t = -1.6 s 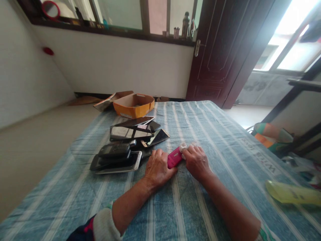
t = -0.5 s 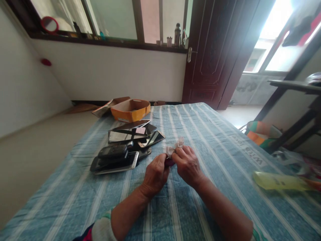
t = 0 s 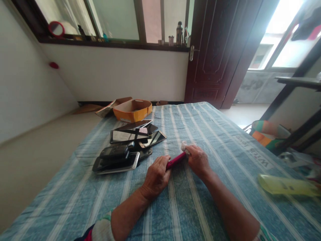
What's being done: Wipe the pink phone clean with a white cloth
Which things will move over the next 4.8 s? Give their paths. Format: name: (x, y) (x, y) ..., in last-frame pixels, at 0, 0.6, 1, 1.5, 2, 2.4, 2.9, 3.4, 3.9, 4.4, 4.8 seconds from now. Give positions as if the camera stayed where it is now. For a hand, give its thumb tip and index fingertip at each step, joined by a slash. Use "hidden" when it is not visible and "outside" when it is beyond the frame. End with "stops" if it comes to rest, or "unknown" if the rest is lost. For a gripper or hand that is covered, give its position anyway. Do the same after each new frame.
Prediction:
pink phone: (176, 160) (174, 160) (173, 160) (173, 160) (166, 163) (171, 160) (172, 160) (172, 160) (169, 162) (169, 161) (165, 164)
white cloth: (185, 148) (186, 149) (184, 150) (184, 149) (174, 150) (183, 150) (183, 150) (184, 150) (176, 150) (175, 149) (169, 153)
left hand: (167, 168)/(172, 159) (165, 167)/(169, 161) (161, 167)/(168, 161) (161, 167)/(168, 161) (163, 165)/(167, 163) (162, 166)/(167, 160) (167, 165)/(168, 162) (165, 167)/(166, 167) stops
right hand: (190, 152)/(184, 152) (190, 155)/(184, 157) (188, 155)/(182, 154) (188, 154)/(182, 151) (175, 158)/(173, 163) (186, 154)/(181, 155) (187, 155)/(181, 152) (189, 155)/(183, 154) (180, 155)/(177, 159) (179, 155)/(174, 157) (172, 161)/(168, 164)

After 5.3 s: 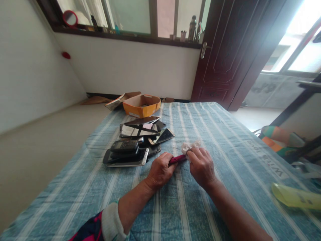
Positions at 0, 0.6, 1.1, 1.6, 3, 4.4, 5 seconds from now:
white cloth: (188, 148) (184, 147) (191, 149) (191, 150) (180, 147) (185, 144) (181, 144)
left hand: (175, 162)/(174, 165) (175, 162)/(174, 164) (179, 159)/(177, 164) (180, 168)/(180, 163) (176, 161)/(176, 153) (176, 161)/(176, 153) (175, 161)/(177, 148)
right hand: (191, 155)/(186, 158) (188, 154)/(183, 156) (194, 154)/(189, 153) (196, 157)/(190, 154) (184, 154)/(180, 157) (188, 153)/(184, 154) (186, 152)/(180, 152)

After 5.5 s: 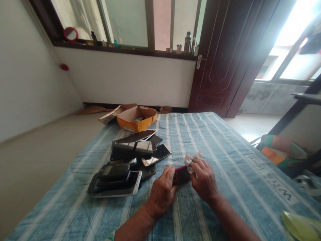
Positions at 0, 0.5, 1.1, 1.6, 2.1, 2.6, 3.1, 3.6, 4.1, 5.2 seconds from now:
pink phone: (181, 175) (181, 176) (184, 174) (183, 173) (177, 179) (174, 170) (176, 171) (172, 175) (168, 181) (180, 173)
white cloth: (190, 161) (186, 161) (194, 162) (193, 164) (182, 171) (187, 168) (187, 166) (180, 165) (180, 166) (192, 159)
left hand: (172, 183)/(177, 169) (174, 180)/(181, 171) (170, 182)/(178, 169) (171, 182)/(178, 168) (179, 182)/(178, 182) (179, 171)/(177, 171) (180, 172)/(178, 169) (177, 177)/(180, 173) (165, 185)/(166, 180) (177, 175)/(178, 175)
right hand: (194, 170)/(188, 166) (191, 171)/(185, 171) (196, 165)/(191, 165) (193, 167)/(190, 163) (184, 176)/(180, 174) (189, 171)/(184, 167) (188, 172)/(182, 166) (187, 176)/(177, 175) (183, 176)/(177, 177) (195, 168)/(188, 168)

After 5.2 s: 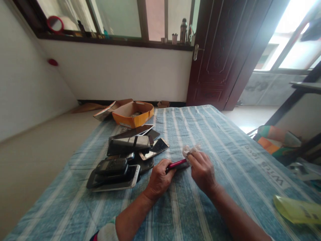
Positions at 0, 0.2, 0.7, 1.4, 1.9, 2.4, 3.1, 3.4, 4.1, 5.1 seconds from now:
pink phone: (177, 165) (171, 172) (180, 164) (183, 164) (182, 170) (175, 175) (174, 175) (182, 170) stops
white cloth: (188, 151) (176, 160) (194, 152) (194, 154) (193, 156) (179, 163) (180, 164) (195, 156) (189, 159) (191, 156)
left hand: (174, 168)/(175, 167) (174, 167)/(174, 168) (174, 169)/(175, 167) (176, 165)/(177, 169) (179, 176)/(179, 174) (177, 179)/(175, 158) (177, 179)/(174, 158) (178, 179)/(175, 159) (179, 178)/(177, 162) (179, 178)/(177, 167)
right hand: (191, 160)/(185, 160) (179, 170)/(174, 170) (198, 159)/(191, 159) (198, 162)/(191, 162) (194, 159)/(190, 159) (181, 171)/(180, 177) (182, 174)/(182, 180) (198, 161)/(194, 166) (194, 164)/(191, 170) (197, 162)/(190, 162)

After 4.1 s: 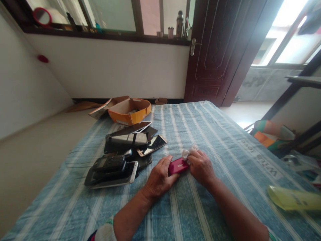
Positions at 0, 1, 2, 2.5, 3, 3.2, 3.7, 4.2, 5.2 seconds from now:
white cloth: (187, 154) (188, 151) (188, 152) (193, 152) (194, 155) (194, 156) (191, 155) (190, 158) (180, 163)
left hand: (176, 173)/(175, 158) (177, 173)/(174, 163) (178, 172)/(175, 162) (177, 174)/(174, 162) (177, 174)/(174, 161) (177, 174)/(173, 162) (177, 173)/(172, 164) stops
right hand: (191, 160)/(189, 165) (194, 157)/(187, 157) (193, 158)/(189, 164) (195, 157)/(190, 157) (196, 159)/(193, 161) (197, 160)/(196, 165) (194, 159)/(190, 161) (193, 162)/(191, 166) (182, 172)/(180, 172)

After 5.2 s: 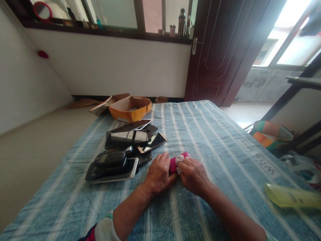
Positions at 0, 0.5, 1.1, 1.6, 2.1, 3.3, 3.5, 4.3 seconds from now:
pink phone: (175, 163) (179, 162) (178, 160) (178, 157) (177, 157) (175, 152) (176, 156) (174, 156)
white cloth: (180, 161) (193, 153) (189, 152) (189, 148) (185, 151) (189, 147) (185, 150) (181, 153)
left hand: (176, 173)/(173, 163) (174, 173)/(174, 159) (177, 166)/(177, 164) (176, 162)/(175, 163) (175, 161)/(175, 162) (168, 150)/(172, 150) (169, 151)/(174, 153) (173, 166)/(175, 154)
right hand: (182, 169)/(179, 169) (194, 157)/(190, 156) (190, 156)/(185, 157) (189, 153)/(186, 154) (185, 156)/(181, 156) (192, 151)/(187, 149) (188, 155)/(183, 153) (185, 157)/(180, 157)

